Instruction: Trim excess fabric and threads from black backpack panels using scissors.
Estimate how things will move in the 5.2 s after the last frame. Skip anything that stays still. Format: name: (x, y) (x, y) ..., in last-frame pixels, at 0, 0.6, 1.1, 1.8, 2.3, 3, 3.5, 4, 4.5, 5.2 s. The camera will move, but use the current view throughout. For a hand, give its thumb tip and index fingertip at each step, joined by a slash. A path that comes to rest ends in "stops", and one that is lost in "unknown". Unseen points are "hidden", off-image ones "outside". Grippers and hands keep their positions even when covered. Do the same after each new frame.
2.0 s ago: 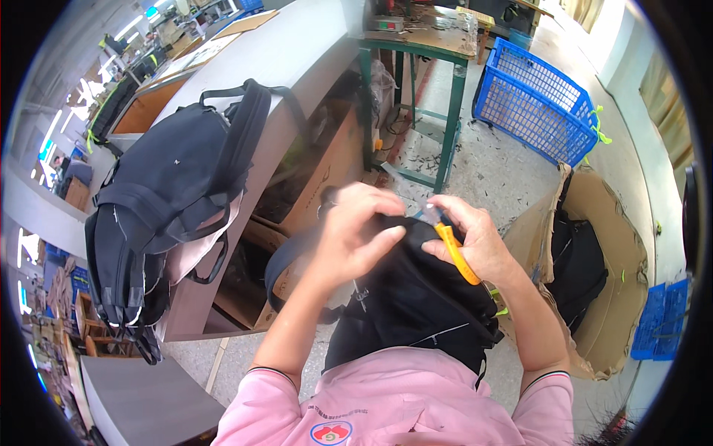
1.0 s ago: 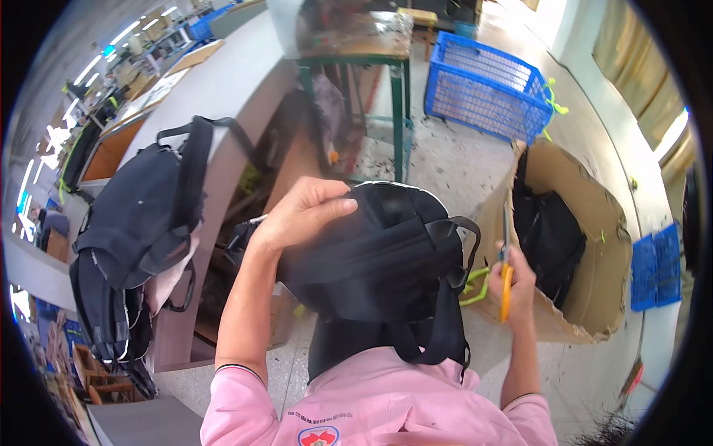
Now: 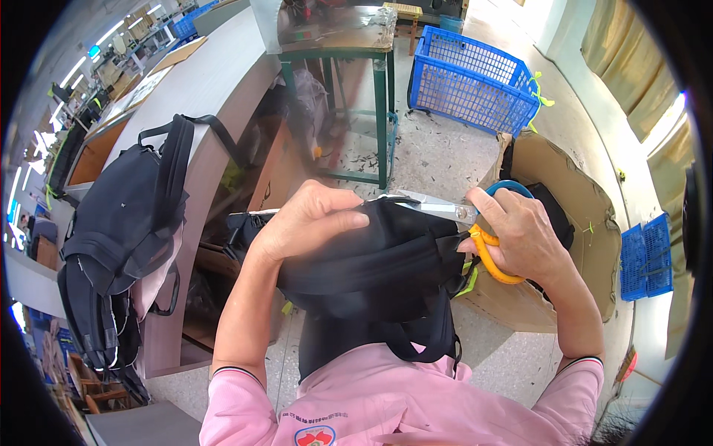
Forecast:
scissors with yellow and blue handles: (470, 216) (467, 219) (465, 231) (472, 244) (466, 243) (450, 229) (471, 231) (447, 234) (427, 238) (412, 255)
black backpack panel with straps: (362, 262) (363, 269) (366, 282) (364, 290) (368, 289) (366, 274) (367, 277) (358, 279) (348, 284) (338, 297)
left hand: (364, 222)/(350, 222) (374, 237)/(359, 231) (379, 254)/(374, 242) (379, 264)/(376, 252) (379, 265)/(375, 251) (306, 258)/(299, 225) (278, 244)/(261, 235) (276, 249)/(259, 239) (273, 256)/(255, 247) (272, 275)/(253, 265)
right hand: (463, 252)/(475, 195) (465, 249)/(473, 200) (465, 261)/(472, 209) (470, 273)/(476, 229) (465, 273)/(476, 232) (439, 257)/(436, 216) (459, 270)/(459, 223) (459, 293)/(452, 221) (430, 274)/(433, 228) (422, 298)/(419, 246)

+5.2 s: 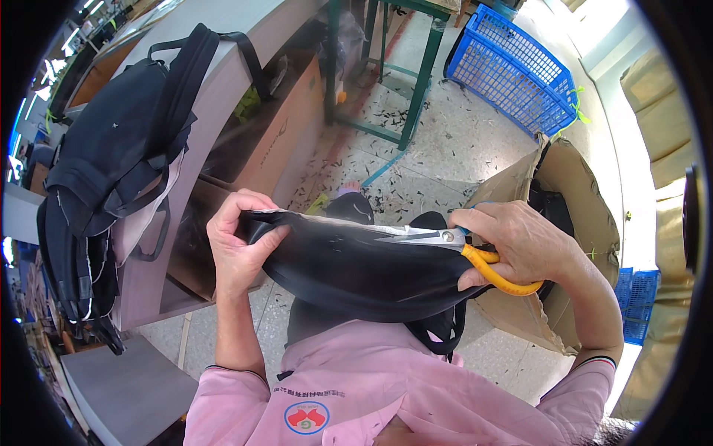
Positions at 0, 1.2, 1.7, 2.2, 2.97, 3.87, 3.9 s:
scissors with yellow and blue handles: (457, 240) (435, 238) (424, 235) (408, 231) (395, 232) (377, 221) (374, 220)
black backpack panel with straps: (362, 268) (349, 278) (343, 276) stops
left hand: (287, 229)/(268, 214) (289, 240)/(272, 229) (291, 244)/(275, 230) (294, 244)/(279, 228) (293, 250)/(278, 218) (291, 245)/(278, 224) (292, 245)/(275, 224)
right hand: (459, 290)/(464, 232) (435, 277)/(441, 221) (425, 270)/(430, 217) (409, 266)/(415, 212) (393, 267)/(403, 217) (381, 267)/(379, 208) (380, 268)/(377, 207)

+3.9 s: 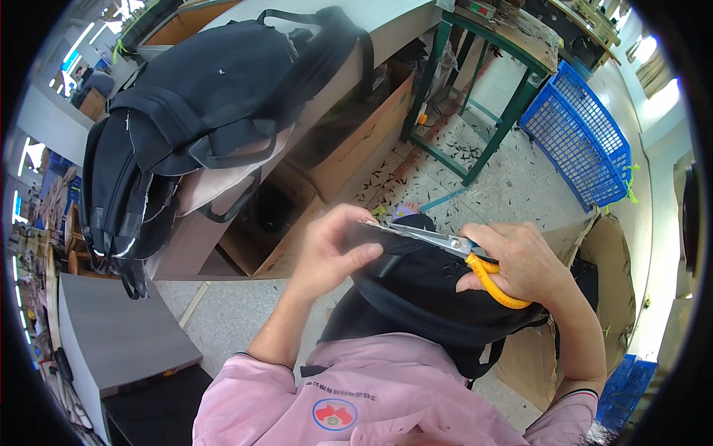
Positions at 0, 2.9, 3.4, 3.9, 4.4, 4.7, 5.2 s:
scissors with yellow and blue handles: (465, 249) hidden hidden hidden (540, 274) (534, 286) (536, 294)
black backpack panel with straps: (423, 288) hidden hidden hidden (591, 300) stops
black backpack panel with straps: (217, 84) (376, 267) (404, 246) (414, 247) (433, 271) (450, 282) (460, 294)
left hand: (382, 251)/(369, 226) (515, 314)/(556, 289) (476, 237)/(496, 221) (461, 216)/(467, 196) (421, 208)/(415, 149) (433, 205)/(421, 192) (449, 211)/(437, 204)

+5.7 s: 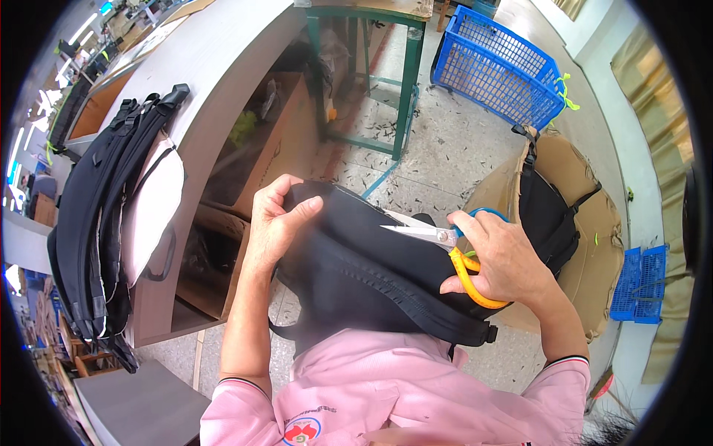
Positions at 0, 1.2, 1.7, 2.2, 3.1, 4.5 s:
scissors with yellow and blue handles: (450, 240) (455, 237) (517, 243) (467, 231) (433, 220) (445, 220)
black backpack panel with straps: (373, 268) (376, 274) (399, 271) (393, 282) (376, 282) (398, 294)
left hand: (322, 201)/(315, 196) (326, 216)/(318, 207) (301, 204)/(293, 202) (372, 224)/(354, 208) (363, 225)/(345, 215) (388, 244)/(349, 157)
right hand: (443, 296)/(459, 223) (439, 272)/(450, 224) (499, 274)/(511, 224) (451, 280)/(466, 213) (424, 264)/(439, 199) (443, 265)/(455, 205)

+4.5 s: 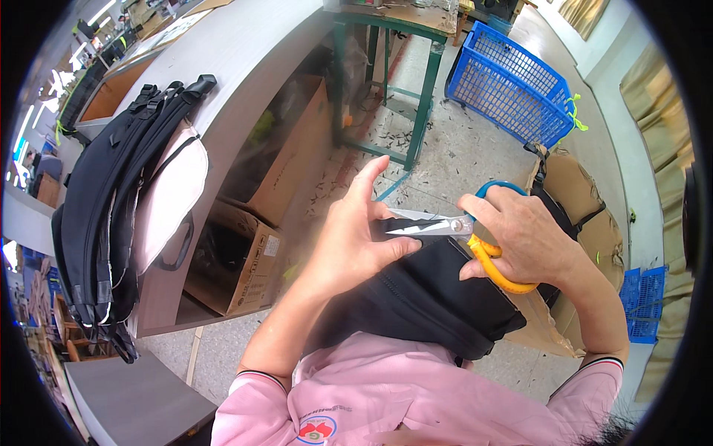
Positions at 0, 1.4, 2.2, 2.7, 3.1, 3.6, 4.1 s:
scissors with yellow and blue handles: (466, 227) (493, 268) (502, 248) (496, 246) (497, 247) (482, 233) (498, 258)
black backpack panel with straps: (418, 295) (394, 170) (402, 265) (410, 268) (413, 272) (420, 284) (405, 272)
left hand: (411, 247)/(378, 162) (361, 84)/(366, 73) (422, 226)/(418, 214) (426, 230)/(425, 216) (427, 235)/(423, 227) (417, 236)/(401, 226) (315, 213)/(316, 177)
right hand: (462, 269)/(475, 214) (470, 265)/(485, 254) (483, 285)/(506, 235) (477, 279)/(500, 234) (481, 279)/(502, 234) (456, 265)/(482, 231) (476, 271)/(492, 234)

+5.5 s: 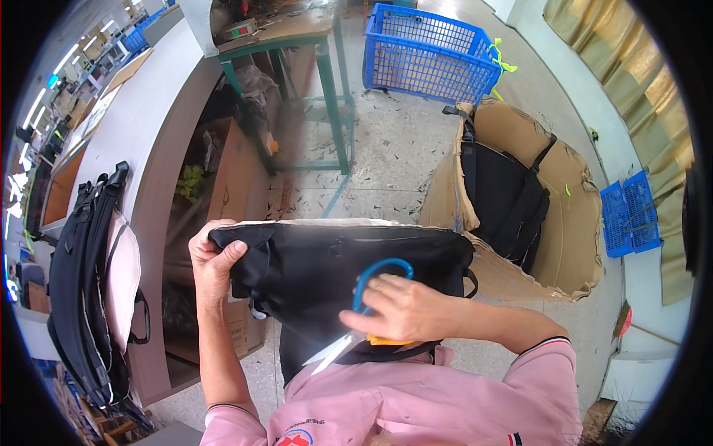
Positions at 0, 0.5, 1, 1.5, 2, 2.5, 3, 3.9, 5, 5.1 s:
scissors with yellow and blue handles: (362, 331) (466, 230) (467, 236) (464, 235) (456, 241) (452, 239) (448, 242) (431, 249) (408, 257) (407, 257)
black backpack panel with straps: (334, 279) (344, 289) (341, 291) (341, 290) (341, 292) (339, 296) (340, 301) (332, 297) (319, 303) (318, 303)
left hand: (247, 245)/(238, 230) (234, 257)/(225, 236) (228, 257)/(221, 236) (229, 256)/(221, 234) (232, 256)/(223, 236) (228, 262)/(220, 241) (231, 268)/(222, 248) (230, 270)/(221, 252) (235, 276)/(225, 257) (235, 276)/(225, 257)
right hand: (372, 330)/(350, 316) (465, 277)/(465, 214) (465, 278)/(466, 223) (465, 269)/(464, 221) (456, 275)/(454, 229) (455, 284)/(448, 222) (455, 290)/(447, 232) (437, 298)/(429, 240) (414, 303)/(404, 245) (413, 303)/(403, 244)

